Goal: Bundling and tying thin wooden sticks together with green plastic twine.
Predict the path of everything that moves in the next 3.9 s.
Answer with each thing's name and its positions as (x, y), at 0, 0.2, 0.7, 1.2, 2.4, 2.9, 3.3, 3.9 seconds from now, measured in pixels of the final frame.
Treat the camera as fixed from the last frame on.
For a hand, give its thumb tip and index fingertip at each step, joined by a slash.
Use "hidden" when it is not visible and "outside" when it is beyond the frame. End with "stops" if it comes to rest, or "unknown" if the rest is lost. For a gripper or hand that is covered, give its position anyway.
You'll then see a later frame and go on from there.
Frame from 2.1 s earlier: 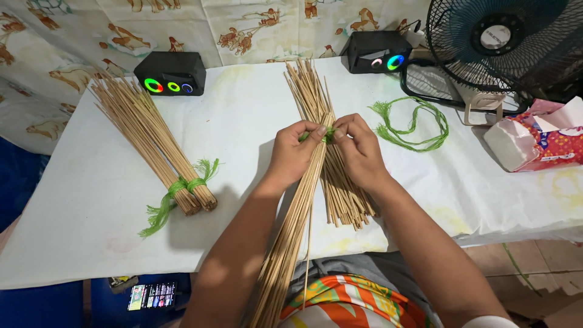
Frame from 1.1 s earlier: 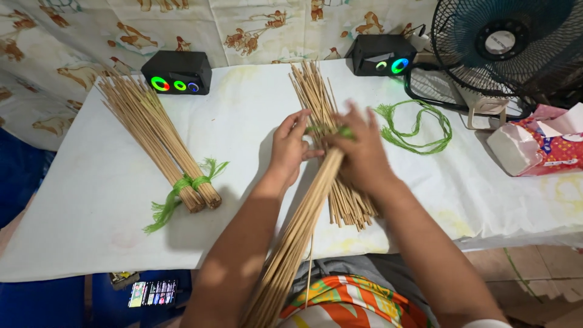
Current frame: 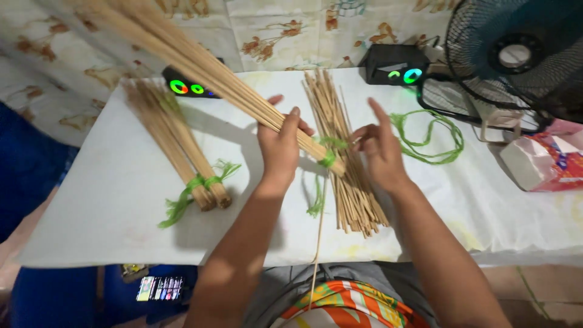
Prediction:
tied bundle of wooden sticks: (214, 77) (210, 93) (161, 125) (167, 140) stops
single long wooden stick: (321, 223) (321, 223) (321, 223) (321, 223) (327, 204) (310, 195) (311, 183) (316, 185)
left hand: (295, 112)/(279, 99) (230, 99)/(205, 86) (176, 130)/(145, 115) (184, 150)/(163, 125) (326, 160)/(323, 144) (317, 142)/(315, 129) (327, 132)/(327, 128) (317, 124)/(322, 117)
right hand: (366, 139)/(374, 102) (369, 130)/(375, 104) (352, 134)/(360, 118) (348, 140)/(354, 125) (353, 143)/(352, 136) (349, 144)/(350, 138) (348, 146)/(349, 138) (345, 141)/(346, 134)

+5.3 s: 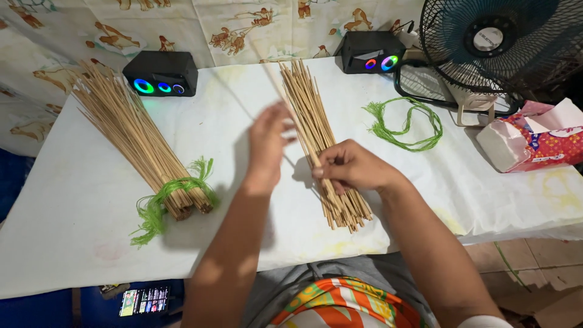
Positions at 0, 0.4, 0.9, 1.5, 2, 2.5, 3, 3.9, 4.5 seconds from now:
bunch of thin wooden sticks: (321, 144) (321, 144) (321, 144) (323, 148) (323, 150) (326, 149) (336, 147) (348, 133) (314, 145)
single long wooden stick: (297, 126) (292, 131) (297, 142) (297, 143) hidden hidden hidden hidden hidden
left hand: (283, 112)/(286, 103) (300, 137)/(303, 140) (306, 155)/(291, 137) (303, 151)/(295, 143) (302, 152)/(296, 140) (309, 151)/(309, 139) (316, 162)/(318, 143) (317, 156)/(314, 144) (296, 140)/(298, 138)
right hand: (316, 175)/(317, 182) (331, 135)/(331, 135) (343, 145)/(342, 141) (344, 147)/(340, 144) (350, 168)/(348, 151) (322, 181)/(341, 145) (347, 175)/(352, 141) (359, 162)/(357, 156) (333, 170)/(330, 145)

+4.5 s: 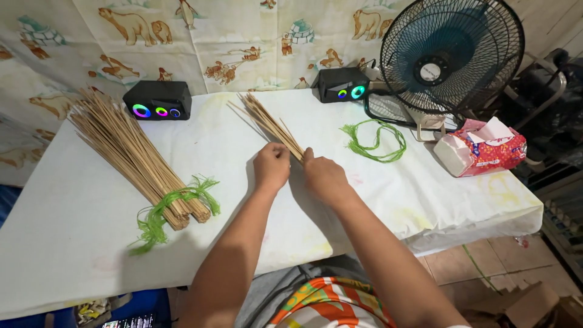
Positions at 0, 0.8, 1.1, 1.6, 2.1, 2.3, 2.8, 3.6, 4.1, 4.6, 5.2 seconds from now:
bunch of thin wooden sticks: (299, 153) (317, 88) (345, 85) (263, 72) (296, 77) (298, 78) (288, 81) (241, 70) (221, 157) (239, 157) (262, 163)
length of green plastic twine: (375, 141) (375, 141) (375, 141) (375, 141) (375, 141) (375, 141) (375, 141) (375, 141) (375, 141) (375, 140) (343, 173)
left hand: (283, 151)/(285, 149) (298, 144)/(301, 145) (287, 136)/(293, 140) (316, 125)/(307, 110) (326, 121)/(325, 116) (325, 123)/(326, 115) (320, 126)/(318, 117) (297, 95)/(292, 89) (308, 174)/(315, 161) (307, 161)/(307, 167) (325, 163)/(322, 162)
right hand: (317, 175)/(313, 154) (317, 140)/(313, 136) (304, 132)/(311, 119) (282, 154)/(291, 146) (278, 167)/(282, 165) (276, 164)/(281, 161) (275, 158)/(280, 151) (291, 157)/(290, 152) (330, 175)/(330, 174) (392, 163)/(388, 151) (357, 136)/(358, 134)

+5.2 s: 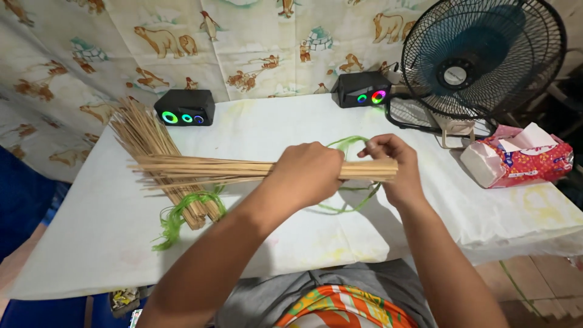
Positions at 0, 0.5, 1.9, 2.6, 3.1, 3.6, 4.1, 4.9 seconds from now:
bunch of thin wooden sticks: (269, 170) (270, 165) (230, 174) (238, 193) (243, 200) (250, 186) (232, 171) (220, 169)
length of green plastic twine: (353, 182) (307, 197) (343, 212) (357, 208) (359, 208) (337, 192) (351, 198) (345, 168)
left hand: (330, 172)/(327, 171) (329, 164)/(333, 160) (311, 173)/(317, 163) (347, 223)/(326, 184) (358, 219)/(341, 176) (330, 199)/(338, 187) (318, 178)/(320, 181) (306, 167)/(319, 170)
right hand: (368, 144)/(368, 143) (369, 156)/(367, 149) (347, 166)/(346, 170) (341, 182)/(338, 172) (341, 189)/(335, 182) (390, 183)/(398, 151) (361, 196)/(360, 198) (321, 246)/(317, 230)

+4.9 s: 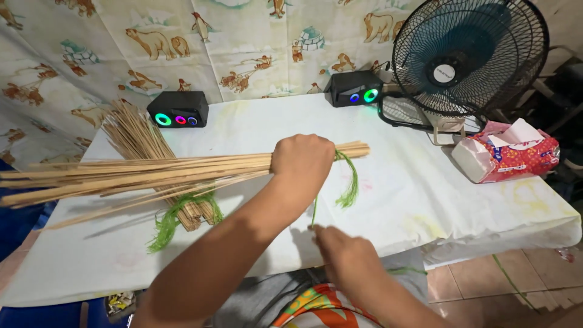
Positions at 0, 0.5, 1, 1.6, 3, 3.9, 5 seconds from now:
bunch of thin wooden sticks: (214, 168) (251, 165) (244, 178) (234, 188) (257, 162) (260, 167) (237, 156)
length of green plastic twine: (339, 164) (354, 184) (342, 173) (345, 195) (350, 174) (357, 189) (336, 181)
left hand: (301, 164)/(313, 167) (332, 175)/(333, 169) (313, 157)/(317, 156) (315, 189)/(323, 183) (323, 159)/(335, 144) (332, 169)/(335, 169) (313, 166)/(316, 169)
right hand: (317, 242)/(313, 226) (398, 111)/(392, 107) (348, 216)/(345, 218) (381, 176)/(368, 169) (360, 186)/(352, 189) (353, 177)/(347, 176) (356, 157)/(355, 162)

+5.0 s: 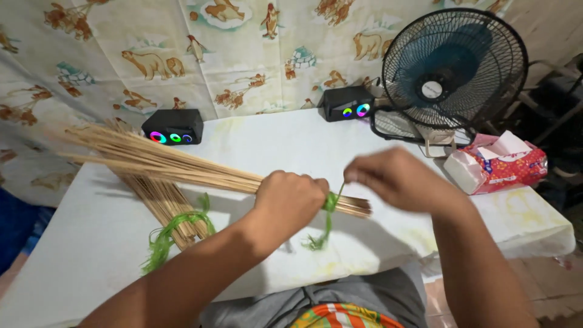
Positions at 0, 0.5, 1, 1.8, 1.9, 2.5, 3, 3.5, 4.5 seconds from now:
bunch of thin wooden sticks: (232, 179) (294, 229) (292, 246) (283, 253) (283, 253) (282, 253) (287, 254) (289, 254) (287, 250)
length of green plastic twine: (331, 201) (339, 164) (311, 175) (293, 173) (296, 177) (304, 175) (308, 174) (316, 177) (307, 176)
left hand: (308, 186)/(310, 189) (339, 134)/(352, 167) (315, 167)/(312, 188) (304, 169)/(301, 171) (307, 170)/(304, 171) (296, 161)/(300, 179) (308, 179)/(306, 173) (310, 178)/(313, 174) (300, 179)/(304, 185)
right hand: (349, 178)/(349, 182) (368, 175)/(365, 194) (321, 168)/(324, 183) (297, 184)/(292, 179) (297, 181)/(294, 180) (300, 176)/(299, 180) (307, 162)/(308, 168) (322, 155)/(315, 168) (314, 182)/(309, 163)

